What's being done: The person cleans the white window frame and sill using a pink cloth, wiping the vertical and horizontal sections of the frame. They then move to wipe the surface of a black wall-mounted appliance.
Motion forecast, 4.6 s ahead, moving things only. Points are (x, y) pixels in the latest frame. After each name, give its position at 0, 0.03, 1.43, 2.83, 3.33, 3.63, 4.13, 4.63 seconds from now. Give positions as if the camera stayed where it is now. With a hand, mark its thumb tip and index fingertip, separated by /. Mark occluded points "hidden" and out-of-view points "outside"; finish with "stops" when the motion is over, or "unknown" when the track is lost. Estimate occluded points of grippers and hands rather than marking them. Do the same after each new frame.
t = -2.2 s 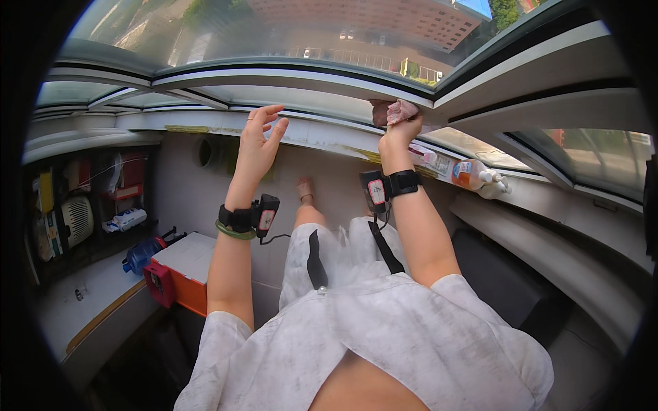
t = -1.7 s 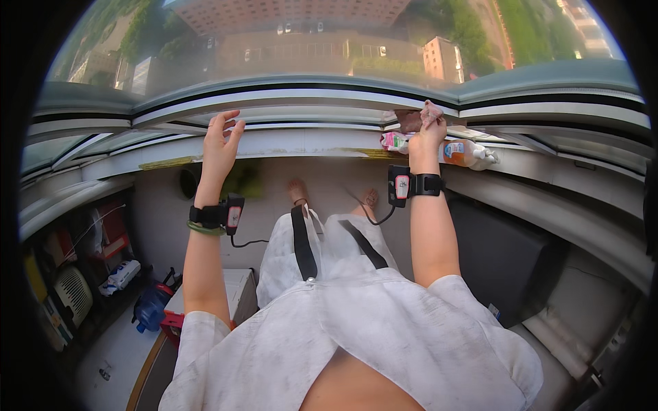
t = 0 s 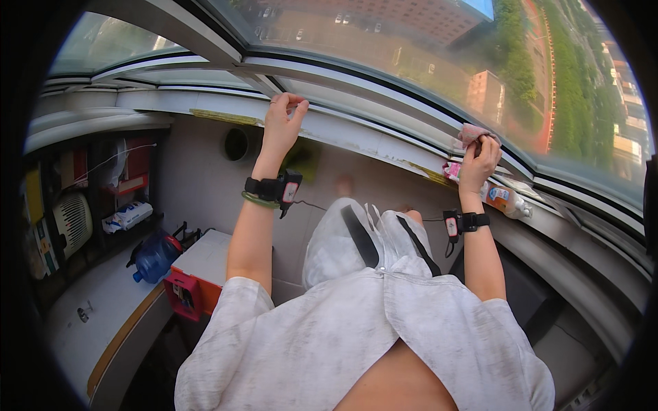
pink cloth: (474, 135) (458, 127) (251, 60) (456, 197) (303, 225) (256, 227) (217, 190) (136, 26)
left hand: (306, 102)/(302, 101) (306, 103)/(302, 102) (267, 113)/(260, 107) (386, 229)/(382, 204) (285, 244)/(276, 229) (233, 239)/(219, 221) (207, 202)/(212, 194) (176, 121)/(172, 104)
right hand: (473, 140)/(479, 134) (460, 134)/(465, 126) (265, 69)/(259, 61) (480, 195)/(470, 184) (339, 219)/(321, 205) (279, 218)/(264, 205) (228, 199)/(230, 163) (154, 30)/(127, 22)

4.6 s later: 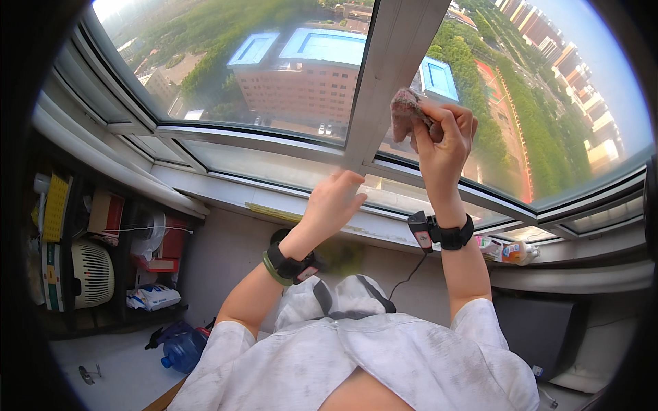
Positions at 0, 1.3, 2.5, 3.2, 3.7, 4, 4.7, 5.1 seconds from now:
pink cloth: (408, 113) (396, 26) (376, 106) (352, 132) (361, 115) (352, 150) (372, 144) (364, 157)
left hand: (363, 193)/(360, 179) (329, 168)/(327, 157) (331, 156)/(328, 144) (319, 162)/(316, 152) (303, 163)/(299, 153) (294, 166)/(290, 156) (325, 148)/(321, 137) (372, 101)/(359, 96)
right hand: (414, 124)/(420, 110) (392, 42)/(395, 26) (379, 121)/(374, 113) (357, 139)/(352, 134) (359, 126)/(357, 121) (358, 154)/(354, 147) (377, 148)/(374, 143) (365, 164)/(362, 159)

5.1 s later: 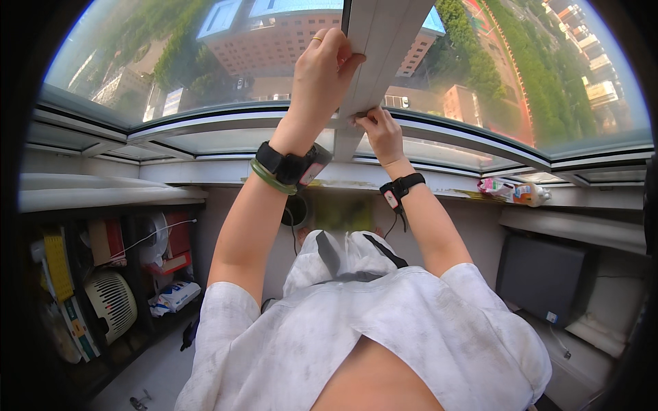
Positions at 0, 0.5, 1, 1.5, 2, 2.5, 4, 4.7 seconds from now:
pink cloth: (361, 116) (356, 98) (395, 120) (424, 122) (391, 110) (504, 144) (442, 170) (352, 237)
left hand: (362, 55)/(345, 52) (360, 56)/(344, 48) (356, 56)/(339, 52) (350, 56)/(331, 52) (351, 55)/(332, 52) (308, 54)/(293, 60) (305, 88)/(297, 86) (190, 253)/(197, 253)
right hand: (363, 123)/(358, 119) (351, 110)/(343, 105) (398, 125)/(394, 121) (429, 128)/(428, 124) (377, 121)/(377, 119) (498, 143)/(499, 144) (446, 167)/(442, 165) (361, 229)/(355, 223)

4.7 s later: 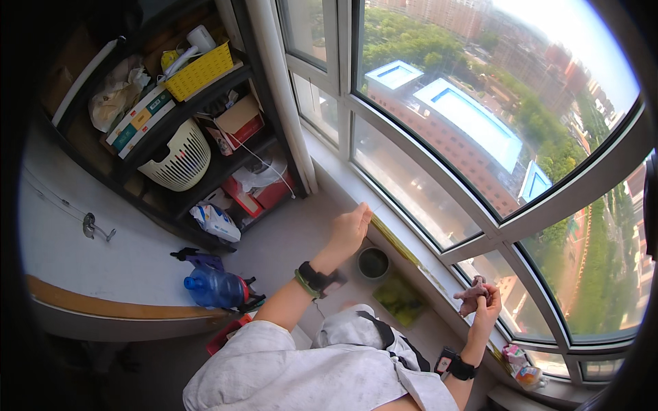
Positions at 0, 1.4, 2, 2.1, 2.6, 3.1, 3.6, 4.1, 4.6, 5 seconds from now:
pink cloth: (472, 296) (359, 149) (342, 63) (347, 24) (352, 58) (349, 59) (349, 41) (356, 21) (349, 41) (346, 64)
left hand: (372, 210)/(368, 216) (308, 116)/(306, 119) (318, 80)/(315, 82) (323, 72)/(320, 74) (330, 62)/(328, 65) (337, 63)/(335, 64) stops
right hand: (481, 294)/(482, 287) (363, 143)/(372, 140) (344, 62)/(351, 56) (349, 25)/(353, 19) (349, 60)/(346, 56) (348, 61)/(347, 57) (351, 42)/(350, 40) (355, 24)/(355, 19) (352, 41)/(352, 37) (346, 67)/(344, 61)

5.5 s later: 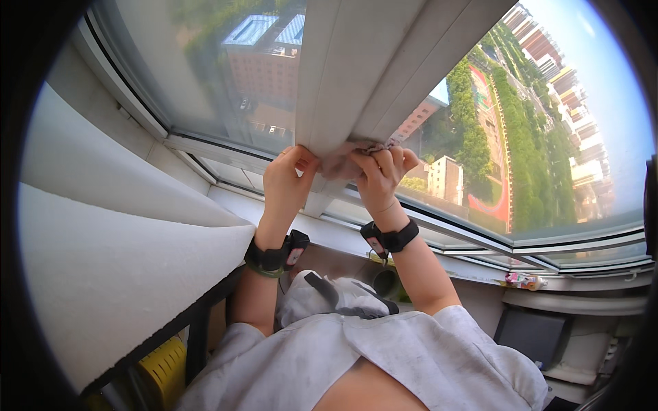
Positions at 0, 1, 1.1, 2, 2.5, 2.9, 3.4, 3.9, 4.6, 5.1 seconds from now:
pink cloth: (350, 158) (344, 166) (347, 157) (346, 104) (328, 139) (324, 172) (314, 150) (334, 113) (344, 102) (315, 181)
left hand: (317, 161)/(312, 162) (312, 165)/(306, 159) (311, 166)/(305, 160) (341, 116)/(334, 90) (318, 137)/(314, 127) (314, 164)/(311, 156) (302, 143)/(292, 133) (321, 113)/(319, 98) (323, 103)/(316, 91) (308, 176)/(305, 174)
right hand: (350, 160)/(354, 154) (342, 174)/(344, 173) (347, 166)/(348, 164) (360, 159)/(351, 132) (375, 197)/(369, 194) (409, 199)/(407, 195) (414, 207)/(411, 202) (409, 213)/(407, 210) (426, 212)/(424, 207) (423, 216)/(419, 210)

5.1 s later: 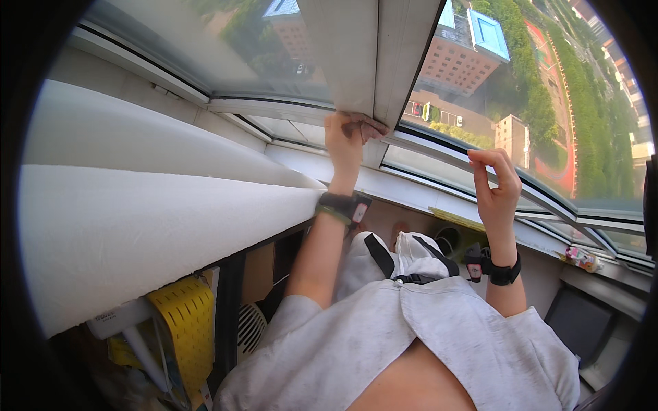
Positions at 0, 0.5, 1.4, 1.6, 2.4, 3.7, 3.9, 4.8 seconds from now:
pink cloth: (363, 126) (378, 115) (435, 169) (403, 132) (426, 145) (545, 202) (564, 216) (564, 216)
left hand: (355, 122)/(351, 119) (372, 114)/(363, 108) (424, 167)/(424, 158) (388, 157)/(387, 151) (425, 161)/(424, 152) (456, 181)/(462, 160) (455, 182)/(463, 160) (461, 177)/(463, 160)
right hand: (478, 161)/(473, 154) (489, 170)/(486, 162) (434, 175)/(444, 160) (405, 144)/(408, 134) (431, 152)/(430, 153) (546, 205)/(547, 205) (562, 214)/(562, 213) (564, 217)/(563, 213)

